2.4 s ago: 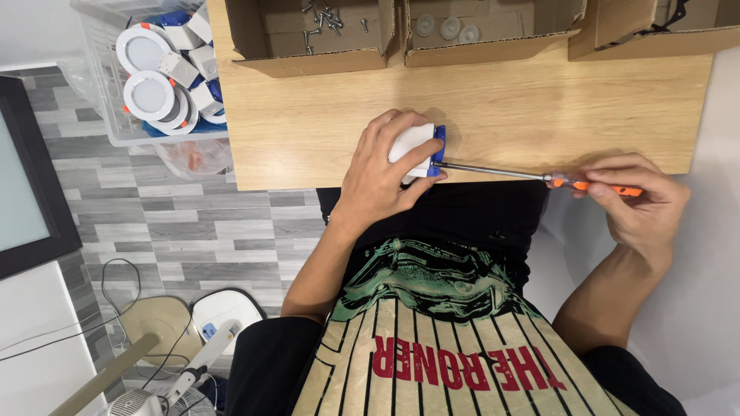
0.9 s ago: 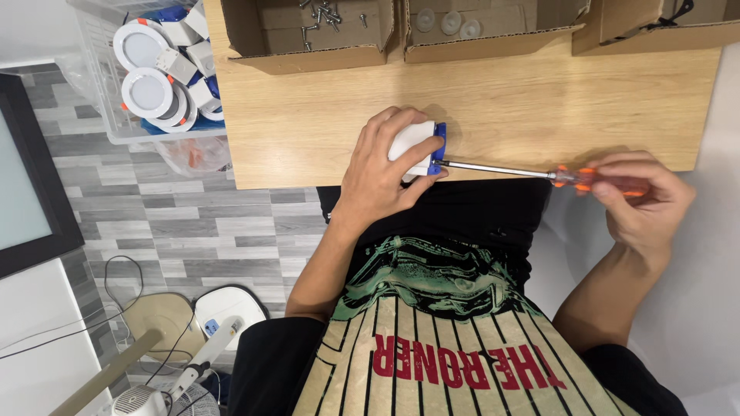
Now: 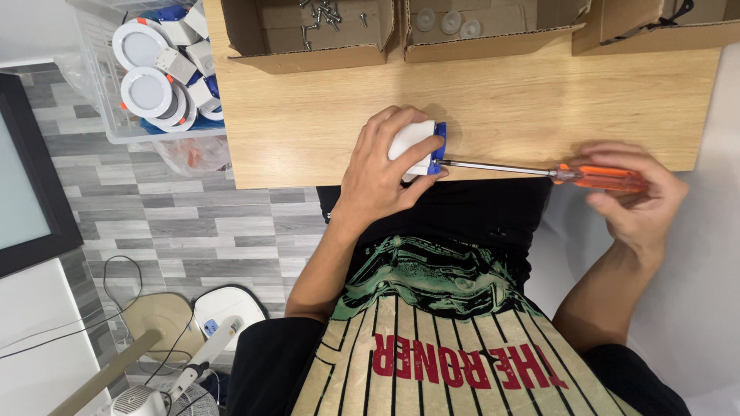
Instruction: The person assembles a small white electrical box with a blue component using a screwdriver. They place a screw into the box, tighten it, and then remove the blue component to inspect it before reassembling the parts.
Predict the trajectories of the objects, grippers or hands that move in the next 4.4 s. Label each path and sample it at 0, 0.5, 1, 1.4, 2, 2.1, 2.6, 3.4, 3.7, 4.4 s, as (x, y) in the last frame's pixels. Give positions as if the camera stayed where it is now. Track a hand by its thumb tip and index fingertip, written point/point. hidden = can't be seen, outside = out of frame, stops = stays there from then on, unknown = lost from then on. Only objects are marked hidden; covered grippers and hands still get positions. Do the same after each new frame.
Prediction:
right hand: (589, 183)/(597, 159) (587, 185)/(608, 170) (596, 181)/(608, 169) (604, 163)/(598, 158) (605, 165)/(596, 159) (598, 172)/(601, 163) (605, 180)/(592, 164) (607, 174)/(594, 164) (591, 184)/(602, 173) (612, 184)/(618, 171)

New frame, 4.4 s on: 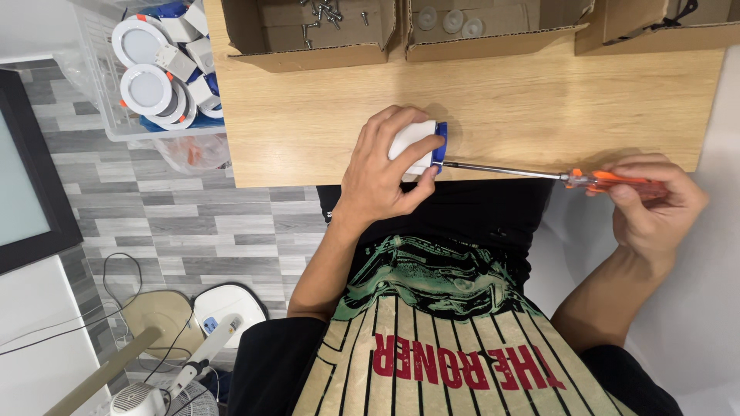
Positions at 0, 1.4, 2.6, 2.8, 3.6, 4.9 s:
orange-handled screwdriver: (557, 176) (569, 173) (584, 171) (578, 167) (565, 173) (552, 179)
left hand: (435, 163)/(439, 140) (342, 9)/outside (458, 169)/(434, 123) (456, 169)/(436, 135) (450, 158)/(447, 145) (445, 156)/(451, 145)
right hand: (614, 185)/(621, 171) (636, 192)/(638, 174) (646, 185)/(656, 170) (642, 182)/(654, 169) (626, 187)/(638, 173) (618, 172)/(612, 162)

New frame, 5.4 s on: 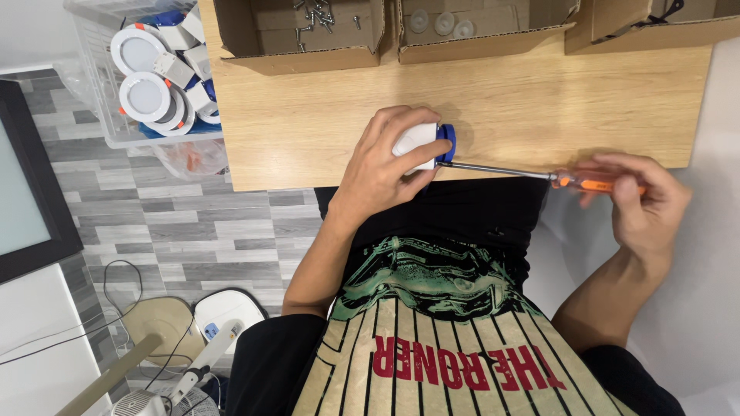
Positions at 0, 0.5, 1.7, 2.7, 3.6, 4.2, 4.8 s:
right hand: (614, 174)/(601, 160) (597, 187)/(612, 173) (605, 177)/(598, 170) (599, 187)/(617, 170) (594, 191)/(616, 170) (595, 190)/(614, 171) (600, 184)/(612, 170)

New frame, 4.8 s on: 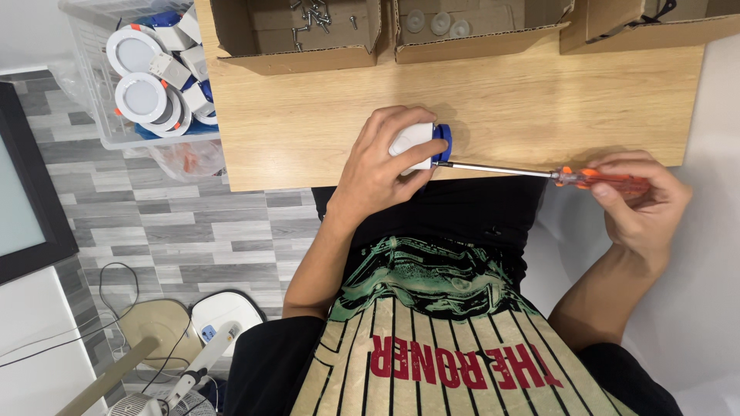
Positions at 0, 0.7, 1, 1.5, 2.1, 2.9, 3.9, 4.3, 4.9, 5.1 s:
orange-handled screwdriver: (548, 174) (551, 173) (546, 178) (553, 174) (548, 176) (557, 179) (566, 174) (580, 170) (573, 169) (571, 169)
white electrical box with blue cap: (420, 146) (419, 146) (421, 146) (419, 147) (419, 147) (424, 147) (433, 144) stops
small silver screw: (436, 164) (437, 164) (439, 165) (436, 164) (436, 164) (444, 161) (337, 28) hidden hidden hidden
left hand: (437, 155)/(443, 143) (437, 155)/(443, 144) (438, 156)/(443, 144) (435, 165)/(442, 146) (430, 162)/(440, 146) (448, 159)/(444, 150) (347, 35)/(334, 53) (433, 141)/(417, 114) (465, 168)/(448, 129) (466, 164)/(449, 131)
right hand: (595, 183)/(607, 170) (590, 191)/(613, 172) (597, 172)/(591, 165) (592, 193)/(614, 178) (591, 185)/(600, 169) (594, 203)/(621, 193) (605, 199)/(631, 187) (642, 190)/(650, 167) (644, 184)/(645, 171) (638, 183)/(642, 170)

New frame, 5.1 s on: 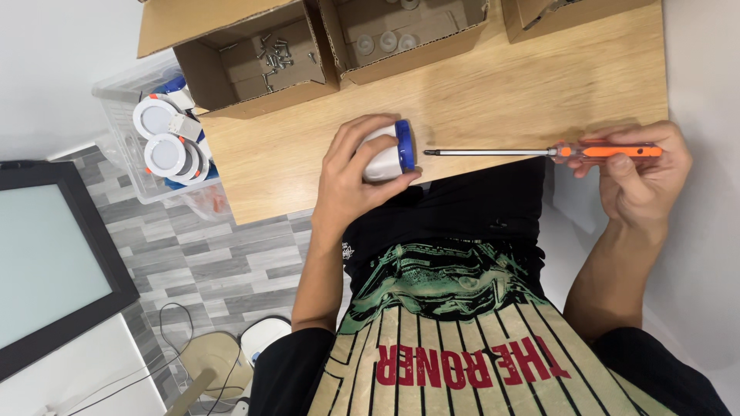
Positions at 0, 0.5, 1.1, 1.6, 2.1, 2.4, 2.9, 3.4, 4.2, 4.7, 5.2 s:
orange-handled screwdriver: (546, 153) (528, 161) (517, 163) (516, 163) (512, 166) (515, 164) (514, 165) (514, 168) (517, 164) stops
right hand: (614, 155)/(619, 142) (591, 167)/(596, 149) (575, 156)/(569, 155) (554, 178)/(567, 165) (558, 166)/(560, 152) (553, 183)/(567, 166) (555, 169)/(564, 158) (561, 156)/(558, 152) (558, 166)/(563, 150) (564, 153)/(559, 143) (559, 181)/(568, 150)

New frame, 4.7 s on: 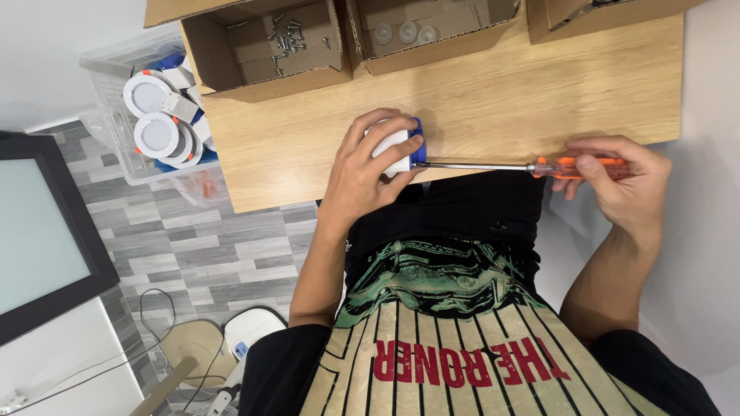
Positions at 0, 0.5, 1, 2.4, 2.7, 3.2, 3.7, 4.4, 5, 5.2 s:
right hand: (576, 156)/(571, 146) (570, 185)/(580, 154) (567, 174)/(579, 164) (567, 185)/(581, 169) (569, 170)/(562, 161) (568, 186)/(585, 166) (569, 181)/(581, 166) (564, 180)/(578, 168) stops

